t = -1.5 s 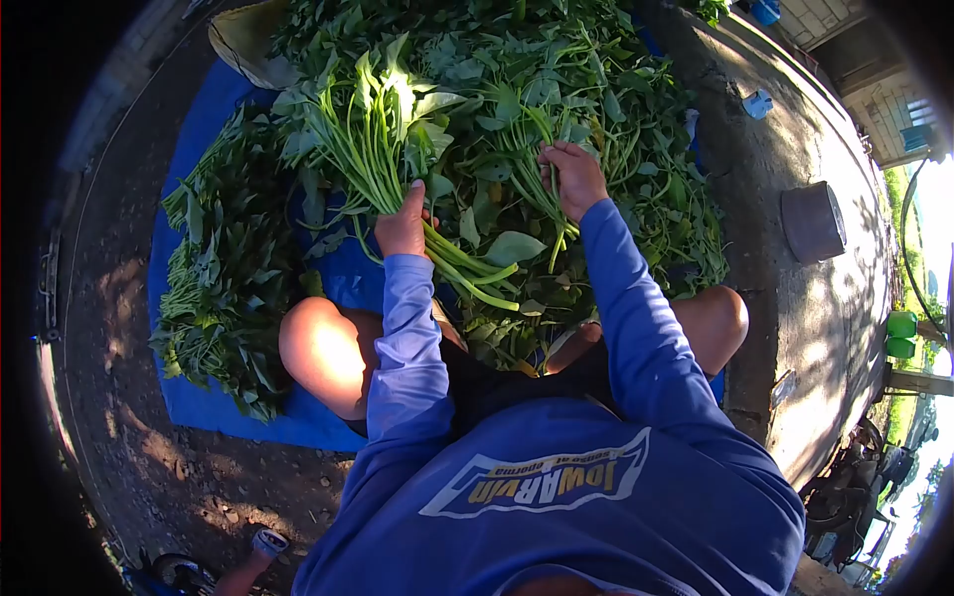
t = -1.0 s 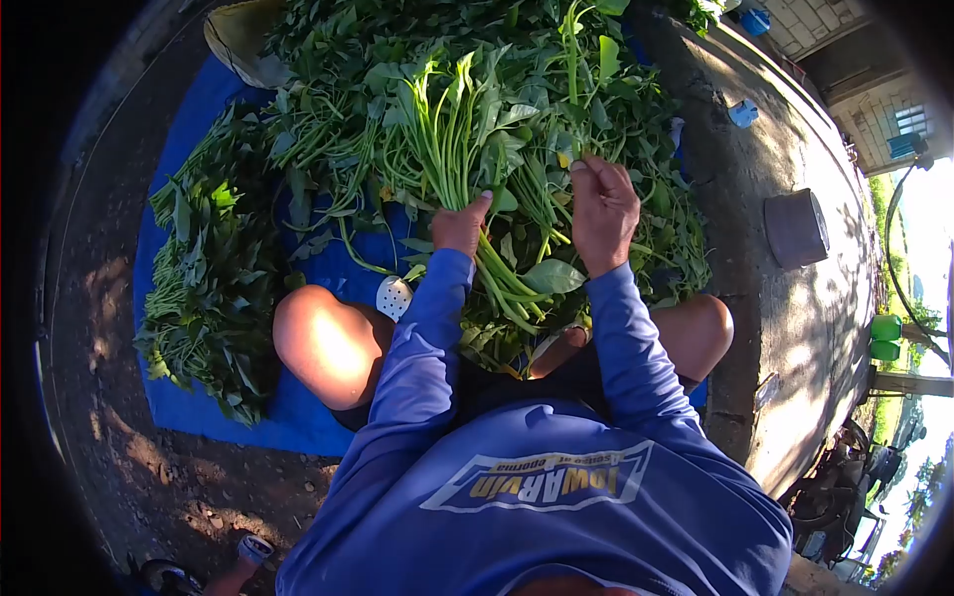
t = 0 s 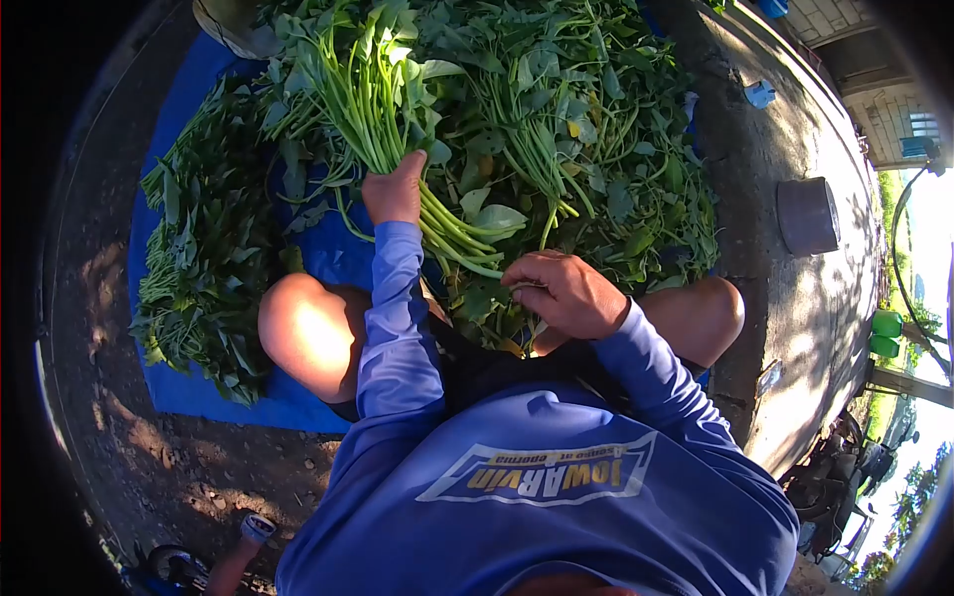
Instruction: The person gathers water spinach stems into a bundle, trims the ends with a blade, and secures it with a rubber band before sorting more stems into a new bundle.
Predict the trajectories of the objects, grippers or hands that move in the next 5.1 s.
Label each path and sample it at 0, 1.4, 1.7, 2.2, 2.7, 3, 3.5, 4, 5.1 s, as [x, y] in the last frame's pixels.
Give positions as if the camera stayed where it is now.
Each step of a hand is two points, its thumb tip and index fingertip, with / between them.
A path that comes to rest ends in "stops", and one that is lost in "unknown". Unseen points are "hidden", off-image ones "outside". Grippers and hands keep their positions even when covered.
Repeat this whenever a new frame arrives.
bundle of water spinach stems: [391, 156] [404, 149] [415, 149] [452, 156] [456, 170] [460, 166] [464, 169] [467, 152] [469, 168]
water spinach stem: hidden hidden [554, 85] [605, 51] [620, 35] [710, 76] [486, 144] hidden hidden
left hand: [419, 151]/[406, 144] [439, 151]/[428, 144] [448, 149]/[439, 144] [480, 157]/[482, 163] [482, 172]/[479, 174] [492, 166]/[485, 169] [487, 167]/[490, 174] [484, 184]/[472, 180] [493, 191]/[487, 200]
right hand: [521, 294]/[510, 278] [528, 104]/[535, 99] [550, 91]/[548, 81] [598, 59]/[609, 47] [611, 14]/[620, 4] [700, 33]/[710, 28] [482, 142]/[494, 125] [538, 111]/[541, 87] [560, 258]/[559, 248]

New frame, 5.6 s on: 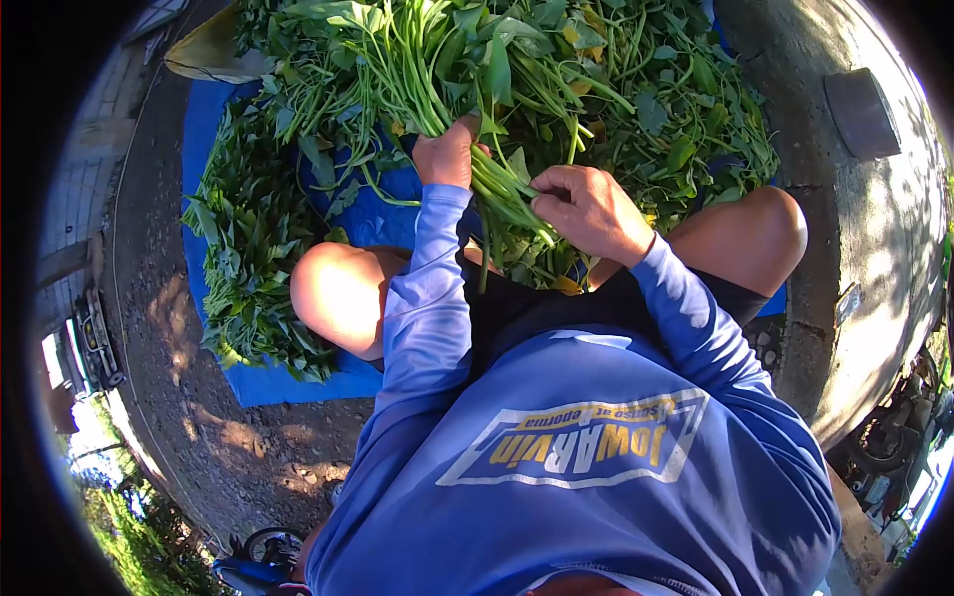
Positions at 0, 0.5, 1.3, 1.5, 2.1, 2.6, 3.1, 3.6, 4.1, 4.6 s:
bundle of water spinach stems: [437, 116] [418, 110] [372, 126] [378, 125] [376, 127] [408, 114] [435, 117] [413, 120] [398, 112] [386, 123]
water spinach stem: hidden hidden hidden hidden [525, 44] outside [447, 94] hidden hidden hidden
left hand: [473, 112]/[471, 115] [454, 100]/[451, 106] [401, 110]/[399, 124] [409, 109]/[407, 120] [411, 116]/[412, 127] [444, 106]/[446, 116] [455, 108]/[465, 109] [439, 104]/[444, 109] [424, 97]/[428, 102] [414, 106]/[413, 115]
right hand: [541, 204]/[541, 192] [539, 291]/[549, 283] [663, 135]/[666, 127] [642, 86]/[634, 70] [539, 60]/[538, 49] [579, 12]/outside [505, 148]/[495, 125] [533, 182]/[532, 167] [634, 191]/[631, 175] [536, 94]/[542, 89]

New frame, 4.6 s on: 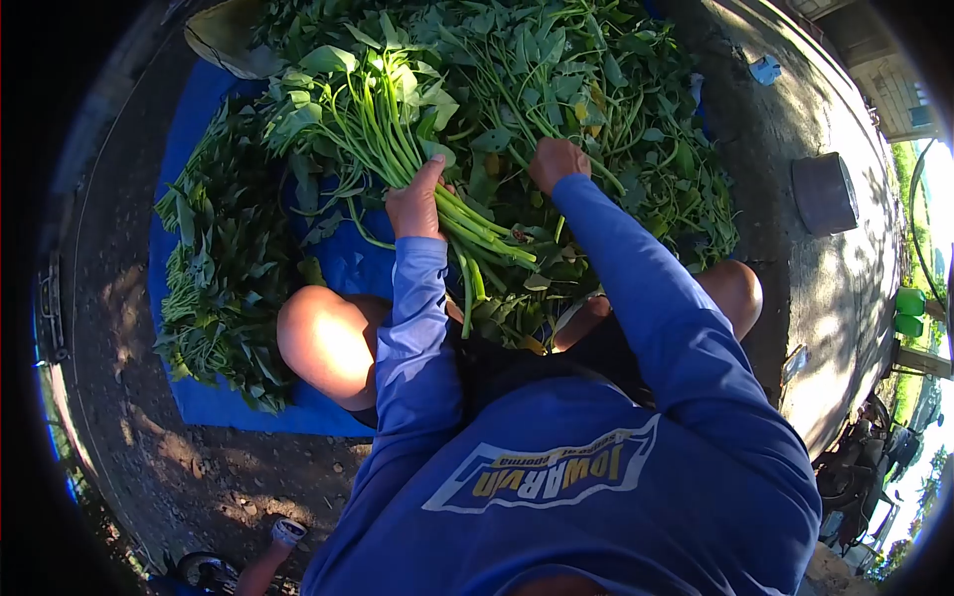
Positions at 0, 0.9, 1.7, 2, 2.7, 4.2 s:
bundle of water spinach stems: [405, 167] [442, 169] [454, 183] [410, 176] [427, 168] [440, 179]
water spinach stem: [529, 134] [556, 107] hidden hidden hidden hidden
water spinach stem: hidden hidden hidden [544, 126] [589, 46] hidden
left hand: [437, 157]/[431, 165] [476, 171]/[475, 177] [481, 182]/[485, 186] [444, 175]/[435, 176] [462, 166]/[456, 177] [463, 175]/[467, 186]
right hand: [540, 165]/[545, 160] [563, 107]/[557, 110] [486, 208]/[489, 201] [546, 140]/[552, 132] [608, 83]/[605, 70] [519, 155]/[516, 150]

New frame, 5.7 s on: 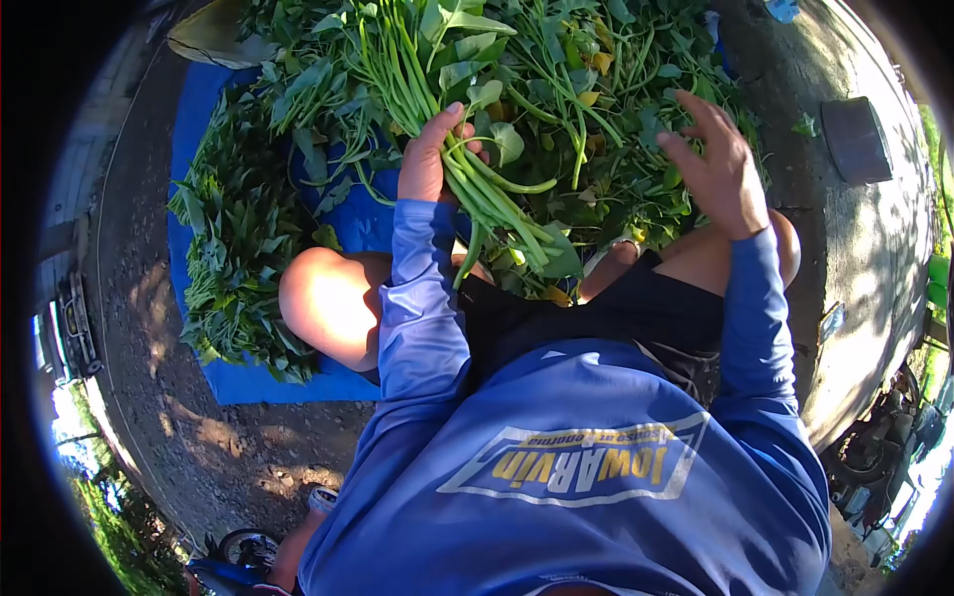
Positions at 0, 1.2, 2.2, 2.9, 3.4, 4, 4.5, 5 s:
bundle of water spinach stems: [423, 119] [390, 127] [452, 123] [415, 122] [430, 118] [432, 121] [438, 115] [466, 122]
water spinach stem: hidden [560, 43] [481, 123] hidden hidden hidden hidden hidden
water spinach stem: hidden hidden hidden hidden [565, 77] [571, 85] [611, 31] [515, 111]
left hand: [449, 104]/[454, 119] [423, 109]/[425, 123] [469, 118]/[494, 125] [450, 120]/[437, 116] [468, 119]/[461, 124] [472, 126]/[461, 125] [478, 126]/[469, 125] [499, 124]/[497, 121]
right hand: [668, 138]/[681, 94] [585, 74]/[580, 57] [520, 159]/[517, 137] [559, 179]/[560, 175] [571, 91]/[576, 83] [581, 115]/[592, 112] [645, 80]/[637, 75] [537, 136]/[540, 132]

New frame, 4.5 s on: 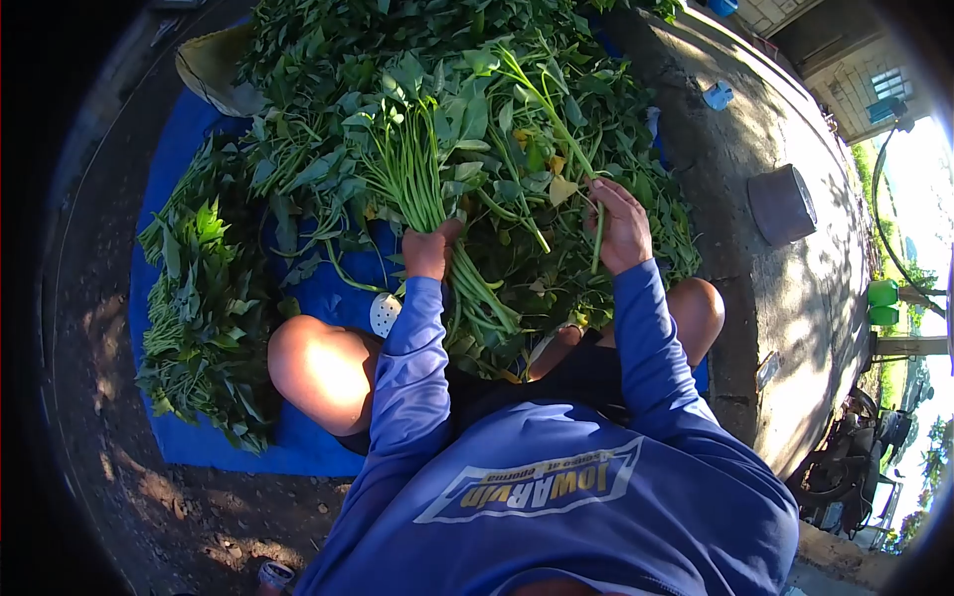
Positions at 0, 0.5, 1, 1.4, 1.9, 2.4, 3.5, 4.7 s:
bundle of water spinach stems: [422, 209] [444, 217] [415, 217] [413, 213] [416, 208] [426, 208] [462, 196] [449, 203]
water spinach stem: [574, 146] [489, 212] hidden hidden hidden hidden hidden hidden
water spinach stem: [514, 206] [514, 206] [514, 206] [513, 161] [551, 162] [572, 137] [497, 226] hidden
left hand: [455, 222]/[447, 220] [474, 221]/[469, 218] [446, 224]/[434, 216] [446, 224]/[438, 209] [451, 220]/[435, 217] [463, 216]/[441, 207] [500, 214]/[484, 198] [486, 213]/[478, 207]
right hand: [597, 188]/[591, 183] [506, 235]/[507, 230] [505, 229]/[506, 227] [514, 158]/[513, 139] [556, 157]/[552, 152] [572, 108]/[584, 99] [489, 174]/[503, 161] [595, 230]/[595, 222]

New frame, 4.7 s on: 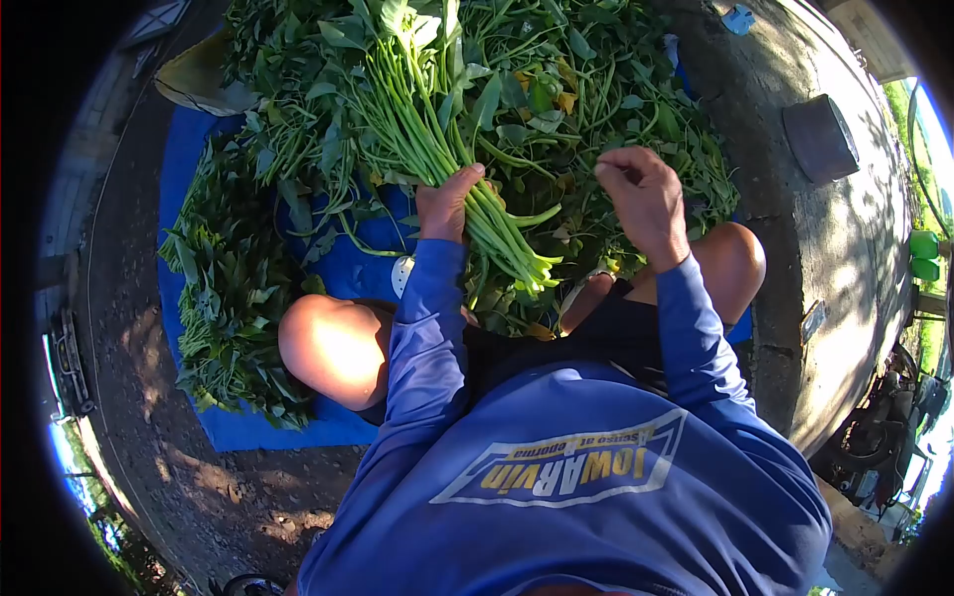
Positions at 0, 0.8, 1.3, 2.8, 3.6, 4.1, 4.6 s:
bundle of water spinach stems: [437, 161] [433, 167] [441, 174] [326, 172] [447, 168] [455, 180] [393, 165]
water spinach stem: hidden [546, 47] [457, 162] hidden hidden hidden hidden
water spinach stem: hidden hidden hidden [523, 103] [481, 164] hidden hidden
left hand: [478, 166]/[470, 160] [474, 171]/[461, 170] [465, 172]/[468, 169] [354, 153]/[356, 158] [473, 169]/[484, 176] [492, 184]/[493, 190] [429, 165]/[422, 162]
right hand: [604, 172]/[604, 162] [570, 130]/[577, 121] [497, 208]/[498, 204] [522, 83]/[507, 88] [496, 177]/[485, 184] [500, 209]/[496, 218] [500, 236]/[491, 198]

